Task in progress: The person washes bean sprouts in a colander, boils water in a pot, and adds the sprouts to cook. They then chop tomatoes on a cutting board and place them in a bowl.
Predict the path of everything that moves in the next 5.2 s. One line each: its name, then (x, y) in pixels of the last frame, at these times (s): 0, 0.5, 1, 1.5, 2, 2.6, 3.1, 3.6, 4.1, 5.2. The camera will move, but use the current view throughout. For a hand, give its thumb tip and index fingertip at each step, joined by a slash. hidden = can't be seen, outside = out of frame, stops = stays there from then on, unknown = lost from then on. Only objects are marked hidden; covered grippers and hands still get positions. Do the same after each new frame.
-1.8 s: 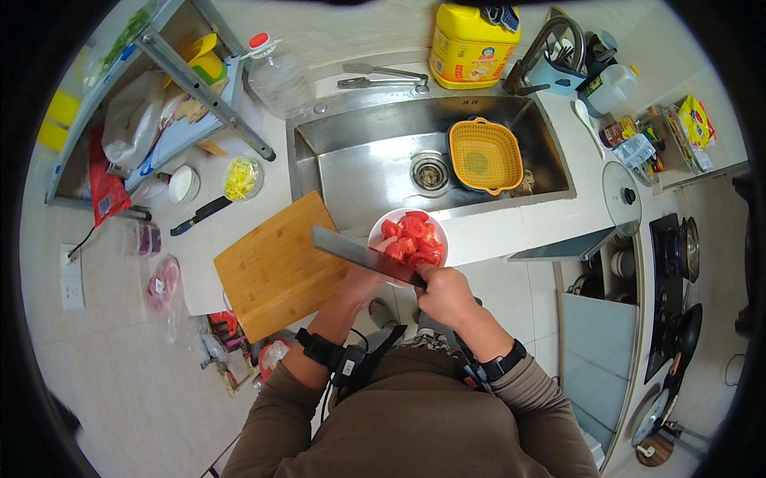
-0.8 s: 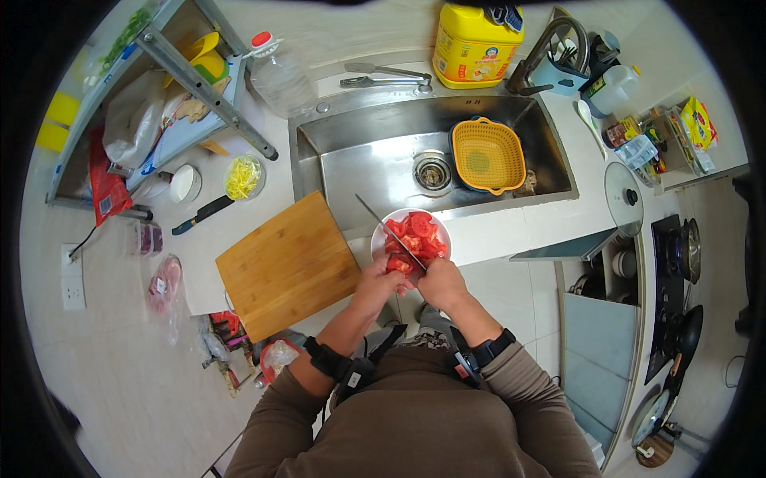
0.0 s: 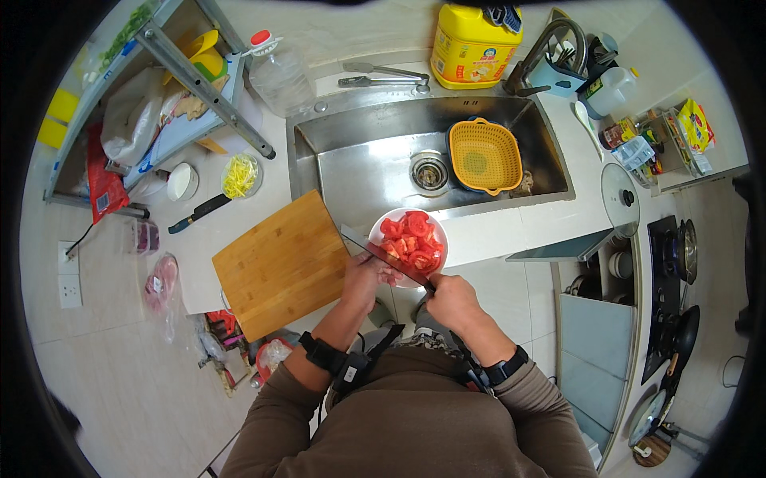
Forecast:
black cleaver: (385, 256) (381, 230) (406, 211) (454, 213) (481, 166) (502, 124) (513, 129) (513, 119) (505, 148) (504, 123)
left hand: (384, 256)/(391, 252) (395, 267)/(400, 252) (387, 267)/(386, 228) (406, 227)/(414, 225) (476, 170)/(478, 167) (496, 124)/(498, 123) (508, 134)/(512, 134) (498, 128)/(497, 127) (507, 152)/(504, 150) (463, 201)/(451, 164)
right hand: (432, 294)/(431, 288) (406, 276)/(414, 276) (422, 260)/(424, 261) (449, 240)/(463, 244) (534, 169)/(530, 159) (543, 103)/(538, 100) (561, 152)/(559, 143) (557, 136)/(548, 148) (541, 114)/(535, 116) (530, 168)/(525, 150)

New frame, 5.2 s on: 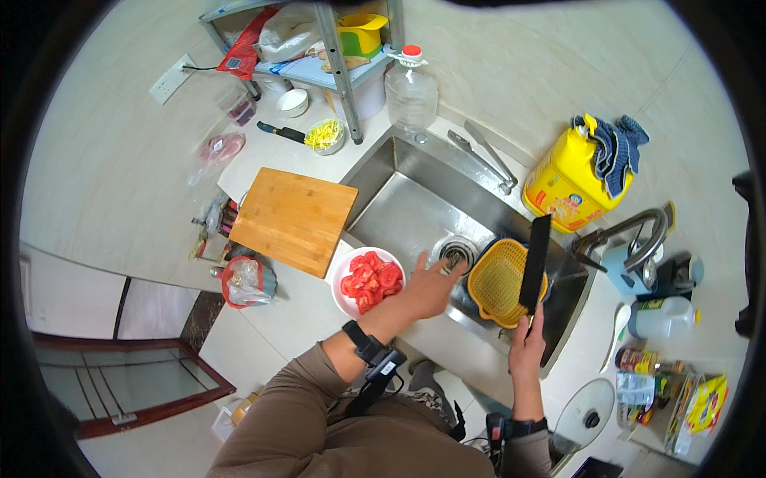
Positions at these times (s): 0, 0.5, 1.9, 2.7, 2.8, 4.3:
black cleaver: (535, 265) (509, 300) (620, 387) (499, 274) (499, 274) (566, 395)
white bowl of chopped tomatoes: (369, 282) (367, 284) (574, 377) stops
small glass bowl of yellow shreds: (324, 136) (324, 136) (324, 136) (326, 137) (326, 137) (598, 322)
left hand: (443, 294)/(461, 260) (343, 287)/(343, 285) (554, 376)/(546, 374) (329, 153)/(336, 155) (330, 154)/(336, 154) (578, 318)/(572, 324)
right hand: (521, 318)/(533, 302) (491, 359)/(505, 345) (578, 408)/(569, 419) (485, 320)/(490, 334) (484, 321)/(489, 335) (532, 424)/(523, 435)

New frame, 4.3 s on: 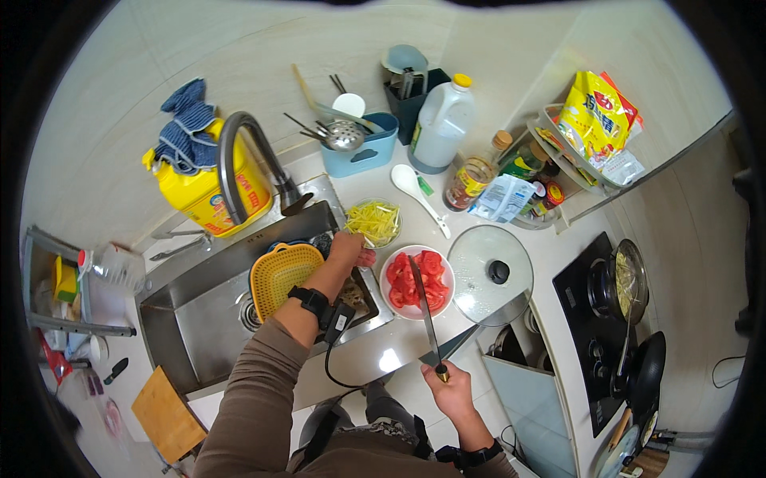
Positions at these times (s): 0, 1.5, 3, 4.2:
black cleaver: (424, 308) (522, 395) (525, 382) (336, 343)
left hand: (363, 239)/(369, 245) (476, 379)/(468, 380) (529, 297)/(530, 290) (213, 379)/(221, 366)
right hand: (422, 367)/(433, 378) (519, 428)/(520, 428) (527, 410)/(516, 421) (374, 394)/(372, 399)

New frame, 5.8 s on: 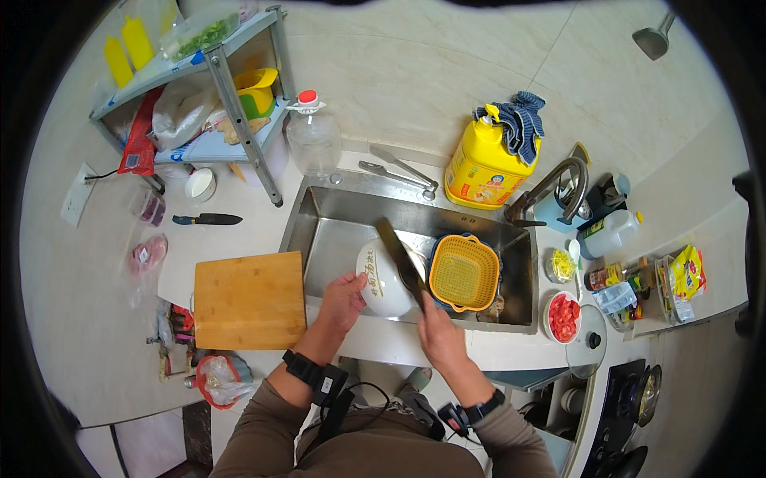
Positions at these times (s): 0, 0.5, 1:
black cleaver: (401, 261) (388, 251) (422, 261)
white ceramic bowl with gold lettering: (388, 277) (381, 266) (378, 249)
left hand: (362, 275)/(371, 270) (353, 267)/(363, 261) (344, 257)/(358, 249)
right hand: (418, 317)/(424, 292) (408, 311)/(412, 285) (440, 301)/(439, 319)

